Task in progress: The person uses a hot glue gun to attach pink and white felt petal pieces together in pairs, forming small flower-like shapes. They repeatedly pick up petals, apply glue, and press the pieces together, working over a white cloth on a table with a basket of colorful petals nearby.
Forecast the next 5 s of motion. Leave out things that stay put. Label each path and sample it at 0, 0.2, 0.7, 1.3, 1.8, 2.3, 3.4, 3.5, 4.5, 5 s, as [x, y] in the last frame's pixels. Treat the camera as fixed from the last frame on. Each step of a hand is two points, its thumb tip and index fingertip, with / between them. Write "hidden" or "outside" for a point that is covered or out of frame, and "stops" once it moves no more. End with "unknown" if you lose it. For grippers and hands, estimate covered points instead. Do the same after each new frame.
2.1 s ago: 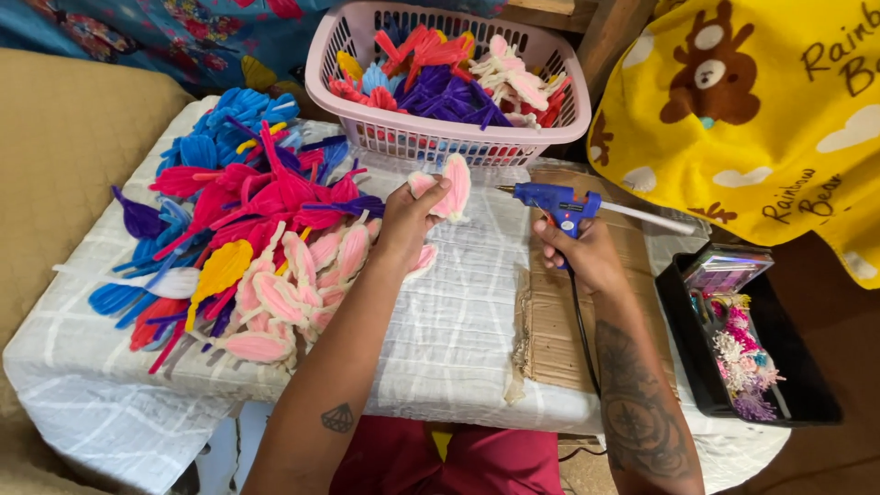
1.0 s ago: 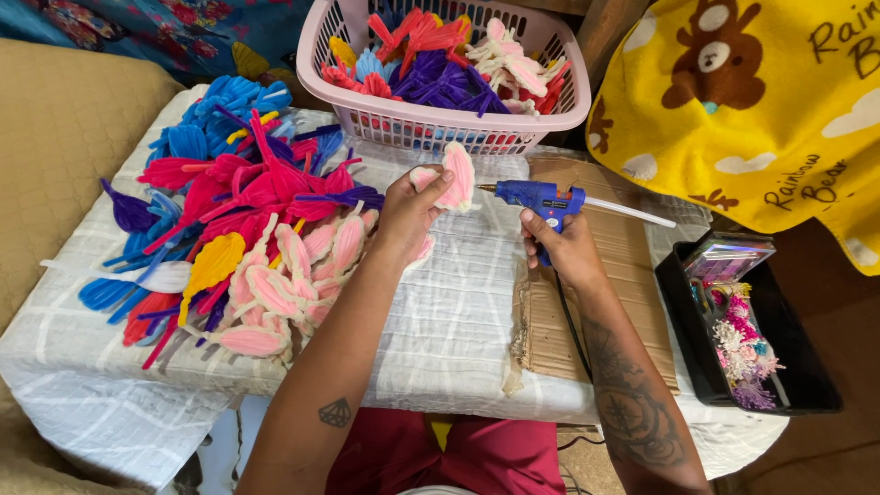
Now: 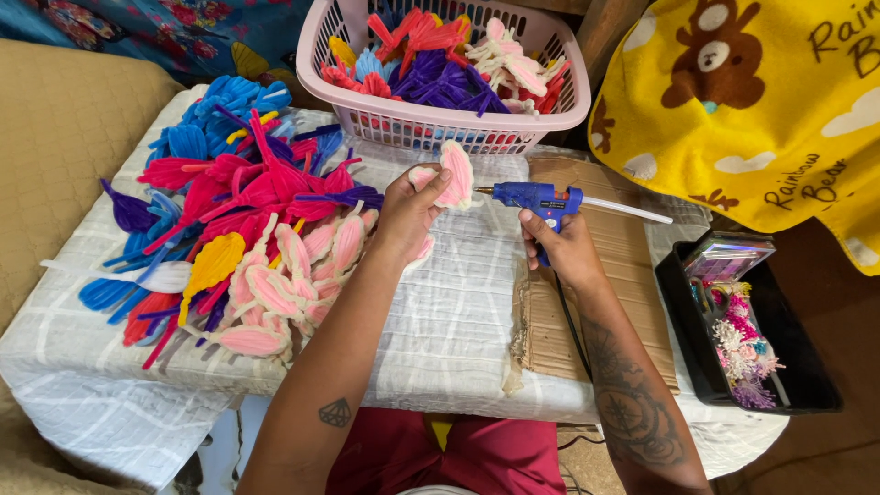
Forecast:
blue hot glue gun: [540, 202] [540, 202] [538, 204] [536, 205] [575, 205] [566, 222] [577, 228] stops
pink and white joined petals: [450, 177] [449, 176] [445, 175] [443, 173] [435, 168] [451, 182] hidden hidden hidden [488, 188]
pink and white petal: hidden hidden hidden hidden hidden hidden hidden [371, 224] [366, 203] [373, 188]
pink and white petal: hidden hidden hidden hidden hidden hidden [345, 232] [342, 235] [325, 211] [337, 204]
left hand: [453, 171]/[447, 168] [451, 171]/[445, 169] [447, 170]/[441, 168] [446, 169]/[442, 166] [434, 163]/[430, 162] [453, 176]/[446, 175] [475, 182]/[454, 189] [478, 180]/[463, 183] [453, 201]/[445, 197] [426, 243]/[419, 236]
right hand: [521, 207]/[526, 233] [521, 207]/[527, 234] [518, 211]/[525, 236] [515, 213]/[523, 235] [567, 208]/[574, 225] [589, 224]/[595, 220] [384, 217]/[372, 209] [417, 191]/[407, 176] [387, 203]/[369, 196] [371, 223]/[336, 192]

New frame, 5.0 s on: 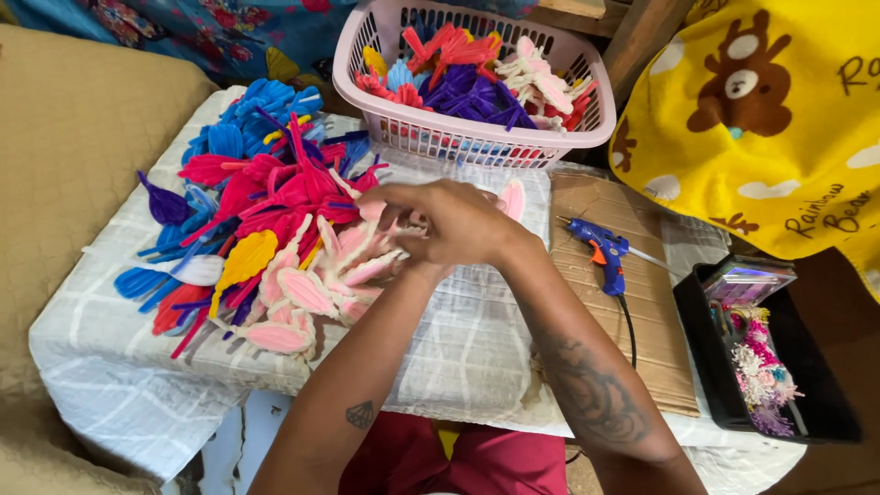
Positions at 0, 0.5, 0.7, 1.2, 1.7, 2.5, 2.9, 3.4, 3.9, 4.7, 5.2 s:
pink and white joined petals: [510, 201] [503, 212] [500, 212] [494, 212] [483, 223] [474, 189] [475, 189] [477, 190] [479, 190] stops
pink and white petal: [406, 194] [411, 181] [413, 177] [584, 137] [539, 190] [545, 185] [526, 187] stops
left hand: [446, 251]/[440, 244] [503, 211]/[496, 204] [501, 215]/[494, 207] [494, 210]/[491, 203] [487, 221]/[479, 216] [478, 190]/[469, 185] [482, 189]/[469, 182] [484, 191]/[470, 184] [489, 187]/[477, 186] [493, 204]/[473, 210] [494, 205]/[472, 210]
right hand: [403, 228]/[371, 196] [412, 204]/[408, 202] [419, 164]/[407, 151] [591, 133]/[591, 130] [539, 184]/[539, 184] [539, 191]/[540, 192] [524, 193]/[526, 190] [515, 198]/[518, 194] [503, 209]/[514, 196] stops

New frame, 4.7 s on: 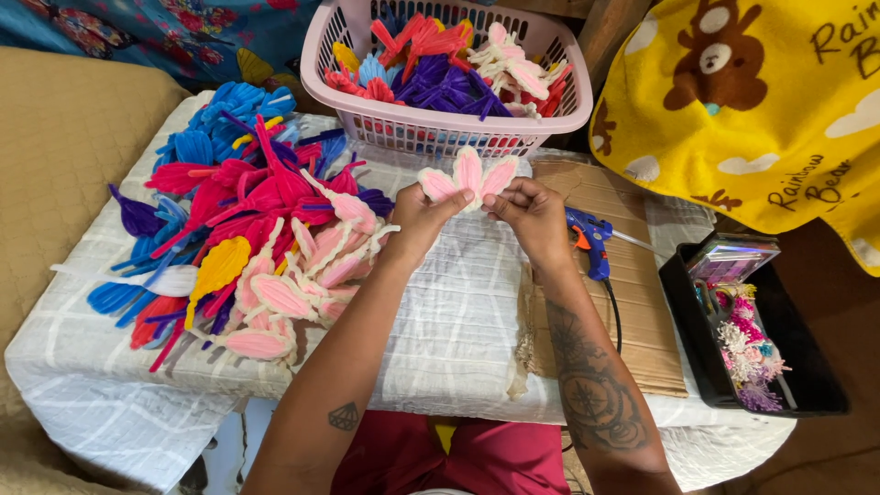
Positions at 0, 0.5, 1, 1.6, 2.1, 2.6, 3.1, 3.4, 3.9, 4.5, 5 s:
left hand: [471, 195]/[451, 203] [472, 197]/[451, 203] [473, 201]/[452, 201] [475, 202]/[456, 199] [465, 183]/[456, 183] [473, 193]/[464, 191] [477, 193]/[467, 192] [474, 194]/[465, 193] [477, 195]/[470, 195] stops
right hand: [486, 197]/[493, 190] [488, 196]/[495, 190] [482, 200]/[491, 202] [481, 208]/[487, 210] [487, 195]/[488, 199] [488, 195]/[492, 196] [487, 195]/[489, 197] [483, 197]/[488, 198] stops

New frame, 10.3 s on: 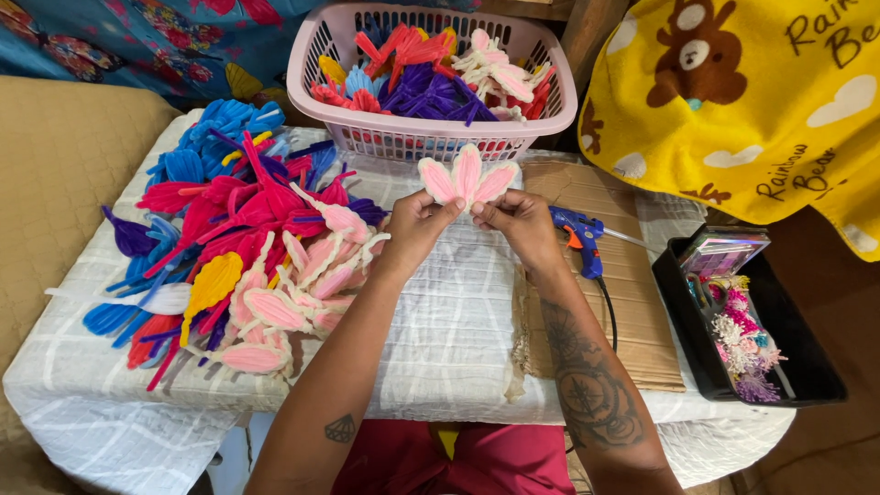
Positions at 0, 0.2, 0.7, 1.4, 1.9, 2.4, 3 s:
pink and white joined petals: [458, 176] [458, 176] [457, 176] [458, 179] [456, 181] [457, 170] [492, 81]
pink and white petal: [496, 180] [496, 180] [495, 180] [496, 183] [492, 183] [497, 175] [532, 87]
left hand: [466, 201]/[459, 201] [467, 201]/[460, 200] [465, 201]/[459, 201] [465, 202]/[458, 201] [473, 202]/[466, 202] [462, 197]/[455, 194] [466, 205]/[467, 227]
right hand: [470, 205]/[479, 209] [471, 205]/[480, 210] [471, 206]/[478, 209] [470, 206]/[478, 209] [468, 206]/[476, 210] [477, 194]/[476, 204] [509, 108]/[504, 121]

